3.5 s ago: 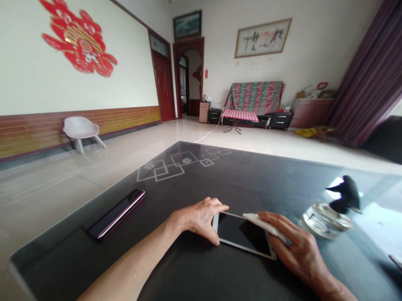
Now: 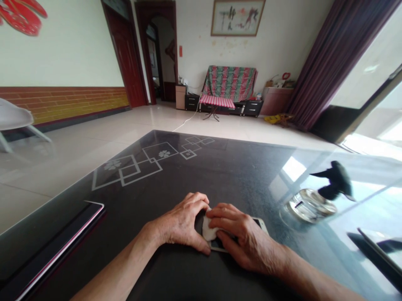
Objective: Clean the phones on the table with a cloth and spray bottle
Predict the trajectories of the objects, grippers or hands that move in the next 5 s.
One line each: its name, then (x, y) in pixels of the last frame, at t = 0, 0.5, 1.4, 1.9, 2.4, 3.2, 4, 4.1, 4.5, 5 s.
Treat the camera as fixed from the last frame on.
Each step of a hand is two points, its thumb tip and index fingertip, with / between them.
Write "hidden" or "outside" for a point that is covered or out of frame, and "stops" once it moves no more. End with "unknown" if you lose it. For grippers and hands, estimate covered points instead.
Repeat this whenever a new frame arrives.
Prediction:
white folded cloth: (210, 227) (258, 230) (263, 223) (267, 234) (270, 233) (259, 215) (259, 238) (255, 239) (255, 238) (251, 240)
white smartphone: (235, 236) (241, 234) (242, 229) (241, 230) (240, 226) stops
left hand: (208, 255)/(214, 214) (211, 257)/(217, 217) (210, 245)/(218, 213) stops
right hand: (223, 232)/(210, 233) (272, 240)/(257, 233) (277, 233)/(263, 226) (282, 242)/(268, 236) (282, 241)/(269, 236) (271, 227)/(257, 216) (275, 250)/(257, 239) (272, 251)/(254, 239) (274, 252)/(255, 241) (269, 251)/(251, 243)

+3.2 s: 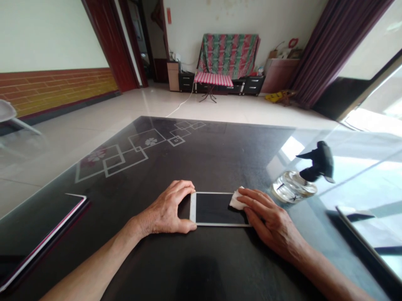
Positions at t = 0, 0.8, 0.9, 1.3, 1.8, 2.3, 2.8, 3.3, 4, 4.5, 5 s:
white folded cloth: (238, 199) (234, 220) (231, 221) (231, 220) (226, 222) (228, 222) (228, 223) (228, 222) (225, 225) (209, 219) (246, 205)
left hand: (190, 224)/(197, 195) (192, 228)/(198, 194) (192, 227)/(199, 194) (191, 227)/(198, 195) (190, 226)/(199, 193) (192, 230)/(198, 192) (192, 228)/(198, 194) (191, 227)/(196, 195) (198, 226)/(204, 192) (192, 221)/(204, 191) (200, 224)/(203, 192)
right hand: (248, 209)/(236, 200) (248, 230)/(232, 221) (246, 230)/(230, 222) (247, 232)/(230, 223) (242, 231)/(225, 225) (244, 232)/(227, 226) (243, 232)/(227, 226) (245, 233)/(227, 227) (239, 237)/(223, 232) (221, 228)/(206, 223) (257, 211)/(243, 205)

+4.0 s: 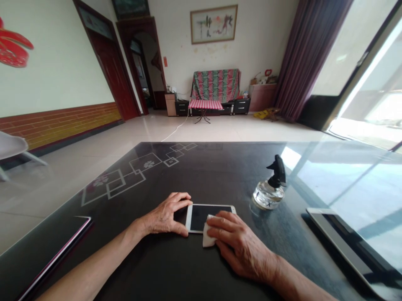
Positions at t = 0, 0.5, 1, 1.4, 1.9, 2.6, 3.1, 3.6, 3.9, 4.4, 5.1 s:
white folded cloth: (209, 232) (196, 227) (228, 213) (223, 211) (222, 215) (217, 217) (224, 230) (212, 220) (224, 218) (225, 214) (212, 213)
white smartphone: (212, 219) (214, 219) (213, 219) (213, 220) (213, 225) (212, 225) (213, 223) (213, 222) (213, 222) (215, 222) (216, 226)
left hand: (189, 237)/(194, 205) (184, 233)/(194, 204) (191, 235)/(194, 206) (191, 236)/(195, 206) (189, 240)/(195, 208) (190, 240)/(195, 209) (192, 239)/(197, 207) (192, 239)/(197, 207) (193, 239)/(197, 207) (190, 240)/(198, 207) (193, 247)/(198, 211)
right hand: (221, 241)/(208, 238) (205, 234)/(194, 231) (236, 218)/(226, 213) (232, 216)/(223, 213) (231, 220)/(221, 217) (226, 223)/(216, 219) (233, 231)/(224, 231) (221, 227)/(210, 223) (233, 224)/(223, 220) (234, 223)/(224, 217) (220, 219)/(211, 218)

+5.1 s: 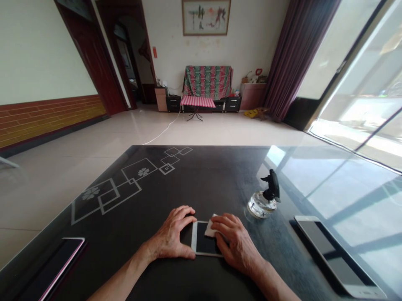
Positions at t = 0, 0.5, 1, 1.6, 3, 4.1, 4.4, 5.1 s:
white folded cloth: (211, 227) (206, 226) (231, 225) (231, 225) (240, 246) (202, 250) (221, 248) (196, 252)
left hand: (194, 261)/(197, 223) (190, 257)/(195, 222) (190, 253)/(196, 222) (192, 252)/(196, 221) (190, 253)/(195, 221) (188, 246)/(197, 220) (186, 243)/(197, 221) (185, 233)/(198, 223)
right hand: (219, 233)/(211, 232) (215, 232)/(206, 230) (241, 233)/(231, 229) (240, 232)/(231, 230) (251, 254)/(240, 250) (213, 259)/(201, 259) (234, 257)/(221, 255) (208, 259)/(196, 261)

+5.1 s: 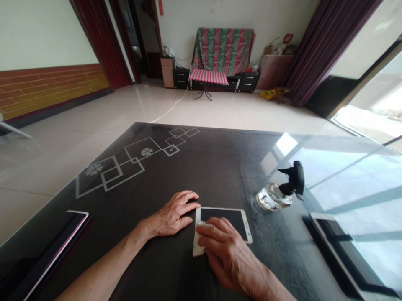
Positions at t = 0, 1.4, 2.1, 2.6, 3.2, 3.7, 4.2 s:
white folded cloth: (199, 240) (200, 216) (199, 220) (201, 238) (202, 237) (223, 226) (227, 216)
white smartphone: (224, 223) (220, 223) (220, 223) (220, 223) (227, 238) (223, 246) (221, 224)
left hand: (188, 218)/(202, 209) (189, 214)/(201, 207) (188, 213)/(199, 209) (188, 212)/(200, 209) (188, 213)/(200, 210) (207, 254)/(209, 212) (203, 241)/(212, 202)
right hand: (212, 249)/(199, 249) (208, 221)/(199, 222) (207, 223)/(198, 224) (213, 242)/(201, 243) (213, 242)/(201, 241) (232, 234)/(221, 233) (237, 222)/(227, 217)

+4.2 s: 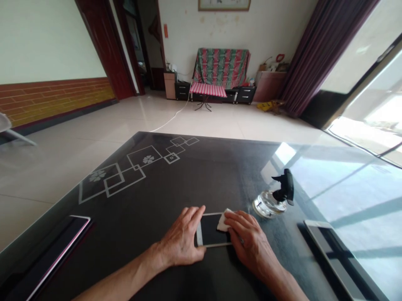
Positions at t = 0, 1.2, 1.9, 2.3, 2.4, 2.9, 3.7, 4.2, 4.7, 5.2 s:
white folded cloth: (224, 222) (220, 212) (218, 213) (200, 219) (206, 218) (228, 213) (223, 224) (235, 225) (234, 216) (241, 241)
white smartphone: (218, 229) (212, 221) stops
left hand: (201, 247)/(209, 208) (193, 234)/(202, 194) (193, 235)/(202, 194) (193, 234)/(202, 195) stops
right hand: (233, 228)/(223, 223) (227, 217)/(219, 213) (225, 220)/(217, 214) (208, 226)/(199, 222) (213, 224)/(204, 222) (236, 219)/(227, 213) (232, 234)/(220, 228) (245, 233)/(235, 225) (241, 222)/(233, 216) (250, 252)/(239, 240)

